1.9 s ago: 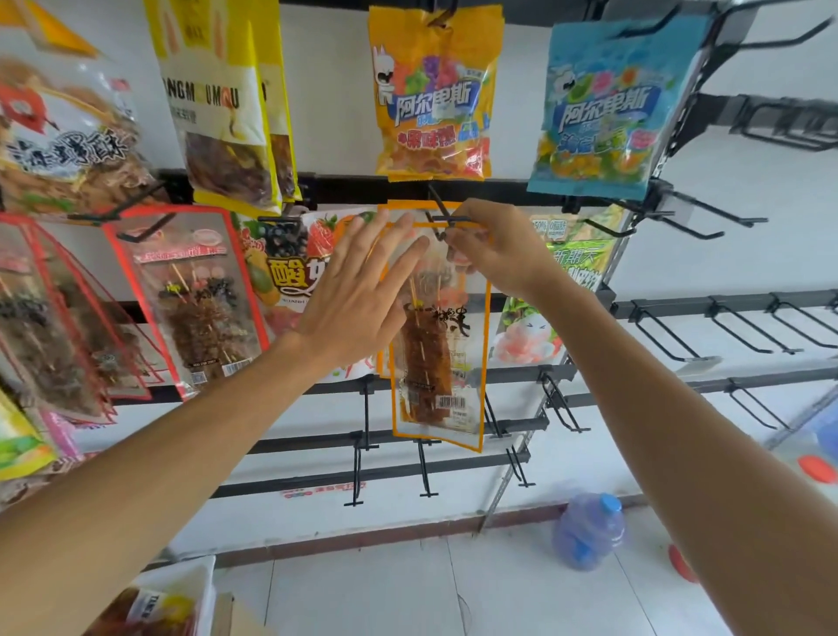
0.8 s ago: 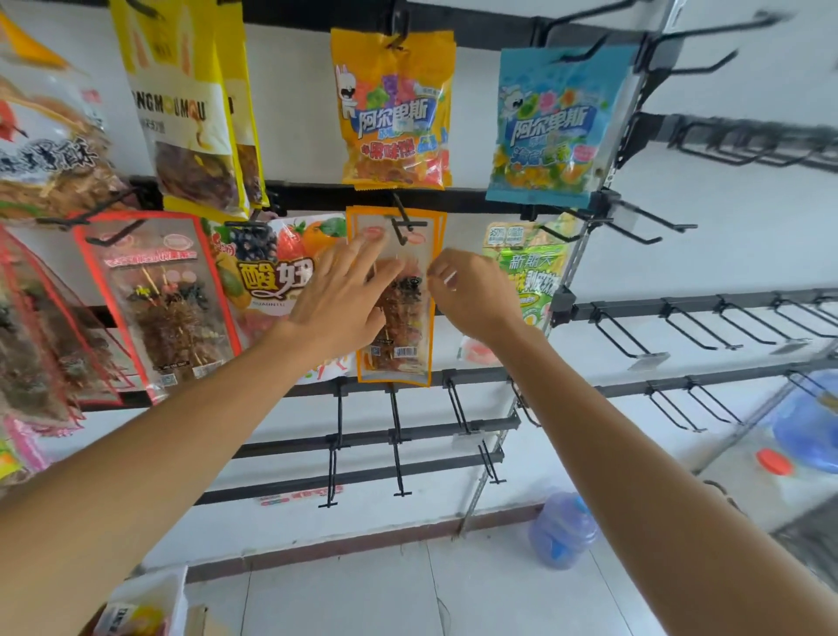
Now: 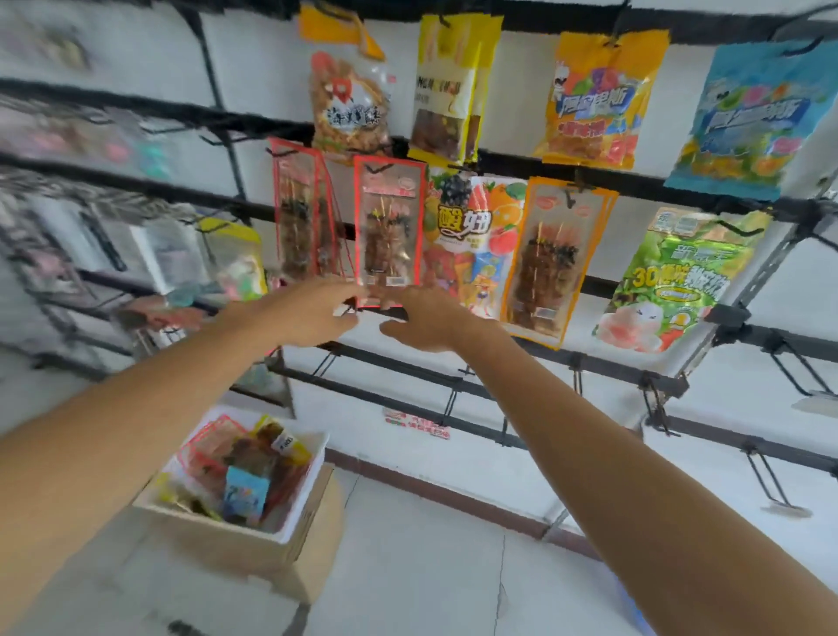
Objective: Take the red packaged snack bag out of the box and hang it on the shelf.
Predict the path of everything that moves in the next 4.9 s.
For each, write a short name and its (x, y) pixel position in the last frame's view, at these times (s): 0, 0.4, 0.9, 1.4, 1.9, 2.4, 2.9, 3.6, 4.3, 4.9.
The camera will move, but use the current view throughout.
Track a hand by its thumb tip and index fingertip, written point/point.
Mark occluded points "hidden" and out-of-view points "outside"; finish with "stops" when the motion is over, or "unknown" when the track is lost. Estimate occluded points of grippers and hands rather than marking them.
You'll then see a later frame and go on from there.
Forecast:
red-edged clear snack bag: (225, 452) (225, 452) (225, 452) (225, 452) (235, 458) (233, 446) (227, 442) (179, 346) (56, 241) (162, 227)
left hand: (358, 316)/(370, 289) (134, 344)/(149, 327) (142, 394)/(147, 387) (188, 434)/(194, 432) (204, 461)/(211, 453) (207, 450)/(213, 445) (195, 445)/(203, 439) (131, 372)/(139, 367) (16, 191)/(40, 179) (183, 161)/(187, 150)
right hand: (381, 324)/(380, 299) (162, 362)/(186, 351) (169, 392)/(185, 385) (222, 421)/(231, 421) (229, 440)/(236, 427) (232, 425)/(233, 423) (230, 411)/(232, 416) (193, 318)/(191, 320) (99, 183)/(95, 188) (188, 132)/(203, 123)

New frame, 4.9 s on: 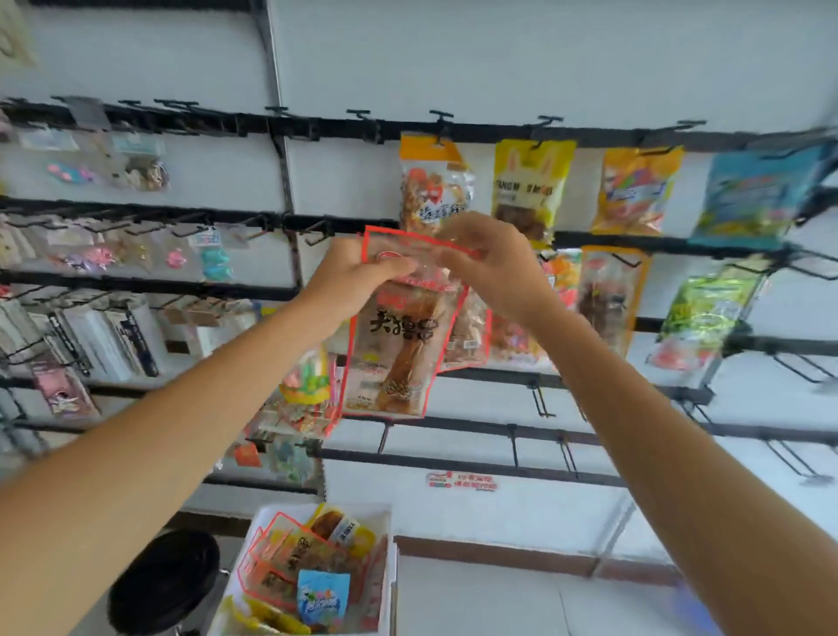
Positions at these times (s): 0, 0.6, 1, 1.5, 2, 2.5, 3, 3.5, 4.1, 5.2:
red-edged clear snack bag: (403, 325) (544, 367) (432, 331) (364, 302) (379, 309) (381, 304) (379, 292) stops
left hand: (410, 271)/(418, 262) (558, 269)/(557, 267) (396, 278)/(411, 236) (333, 290)/(356, 259) (353, 286)/(370, 256) (364, 294)/(375, 255) (341, 344)/(360, 313) (275, 445)/(280, 421) (268, 555)/(269, 542) (274, 580)/(276, 576)
right hand: (438, 250)/(437, 241) (586, 262)/(586, 269) (443, 259)/(441, 267) (378, 251)/(377, 259) (384, 247)/(385, 255) (404, 269)/(404, 248) (370, 332)/(364, 318) (302, 434)/(305, 420) (302, 533)/(306, 530) (297, 548)/(300, 549)

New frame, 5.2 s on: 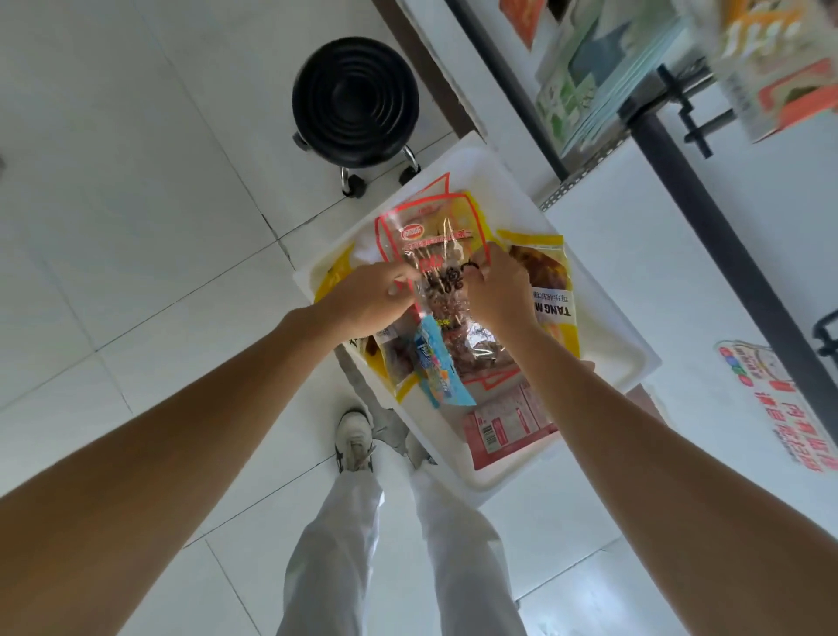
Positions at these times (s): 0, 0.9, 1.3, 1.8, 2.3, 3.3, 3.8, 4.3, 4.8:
red-edged clear snack bag: (448, 282) (787, 135) hidden hidden hidden hidden hidden hidden hidden
left hand: (410, 288)/(419, 276) (571, 124)/(608, 63) unknown

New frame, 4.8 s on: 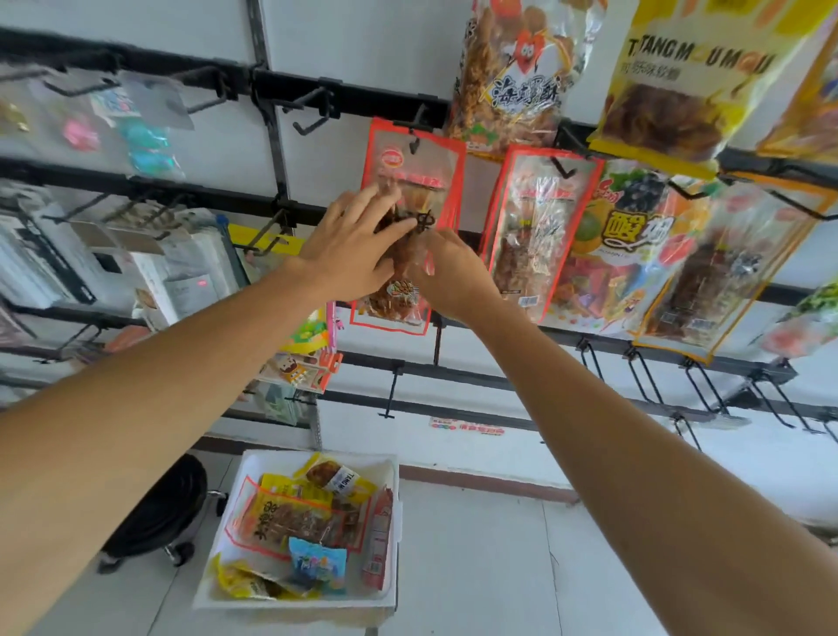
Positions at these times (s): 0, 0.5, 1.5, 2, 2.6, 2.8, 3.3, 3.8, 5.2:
red-edged clear snack bag: (296, 522) (296, 522) (296, 522) (283, 522) (282, 474) (285, 442) (368, 357) (570, 351) (538, 256)
left hand: (388, 258)/(410, 212) (275, 411)/(288, 377) (255, 536)/(257, 514) (267, 538)/(262, 519) (233, 514)/(221, 490) (233, 463)/(208, 423) (344, 295)/(347, 283) (582, 262)/(580, 242) (513, 223)/(559, 177)
right hand: (417, 262)/(412, 235) (317, 396)/(312, 367) (283, 505)/(281, 492) (277, 496)/(278, 498) (295, 440)/(293, 445) (307, 410)/(302, 415) (414, 300)/(421, 286) (612, 233)/(591, 233) (574, 169)/(568, 176)

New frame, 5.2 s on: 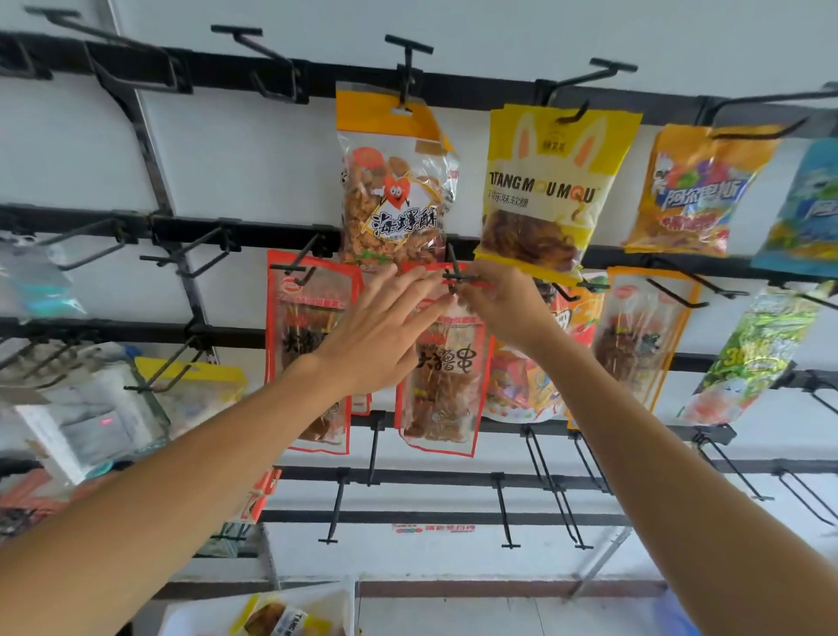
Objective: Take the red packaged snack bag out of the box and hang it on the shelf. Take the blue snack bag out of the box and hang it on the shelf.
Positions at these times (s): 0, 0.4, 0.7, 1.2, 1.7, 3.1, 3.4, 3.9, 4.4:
red-edged clear snack bag: (444, 365) (444, 362) (436, 363) (443, 332) stops
blue candy bag: outside outside outside outside outside outside outside outside (202, 623)
left hand: (413, 337)/(448, 292) (412, 331)/(442, 287) (420, 331)/(439, 279) (406, 388)/(422, 345) (306, 560)/(312, 500) outside outside outside outside/(196, 627)
right hand: (460, 283)/(457, 289) (467, 287)/(469, 276) (482, 311)/(475, 283) (478, 379)/(471, 344) (364, 551)/(375, 497) outside outside outside (212, 607)/(228, 552)

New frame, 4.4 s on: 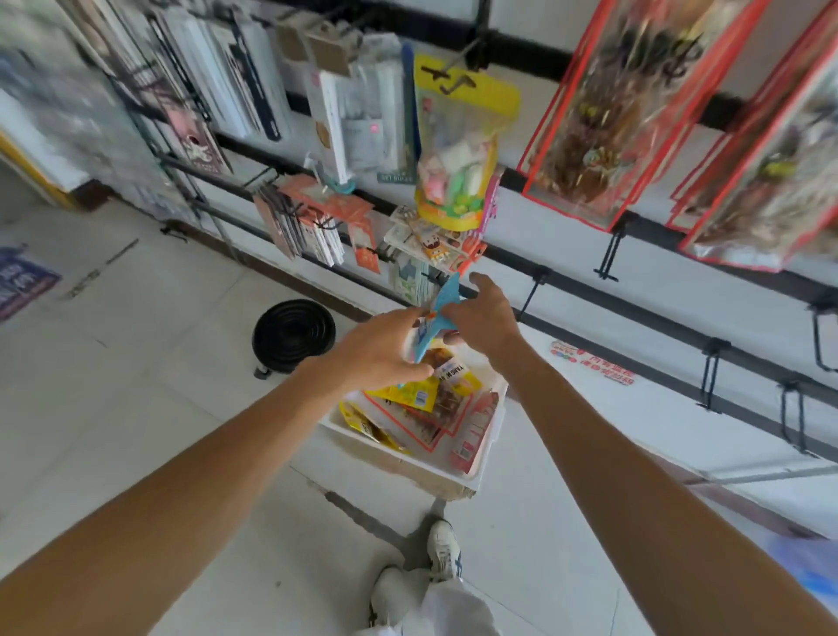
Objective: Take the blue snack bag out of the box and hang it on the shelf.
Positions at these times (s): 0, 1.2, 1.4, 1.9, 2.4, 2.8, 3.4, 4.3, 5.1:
blue candy bag: (436, 319) (669, 175) outside outside hidden hidden hidden hidden hidden
left hand: (433, 366)/(434, 318) (603, 140)/(583, 83) outside/(822, 177) outside unknown
right hand: (449, 309)/(462, 277) (754, 117)/(770, 121) outside outside unknown

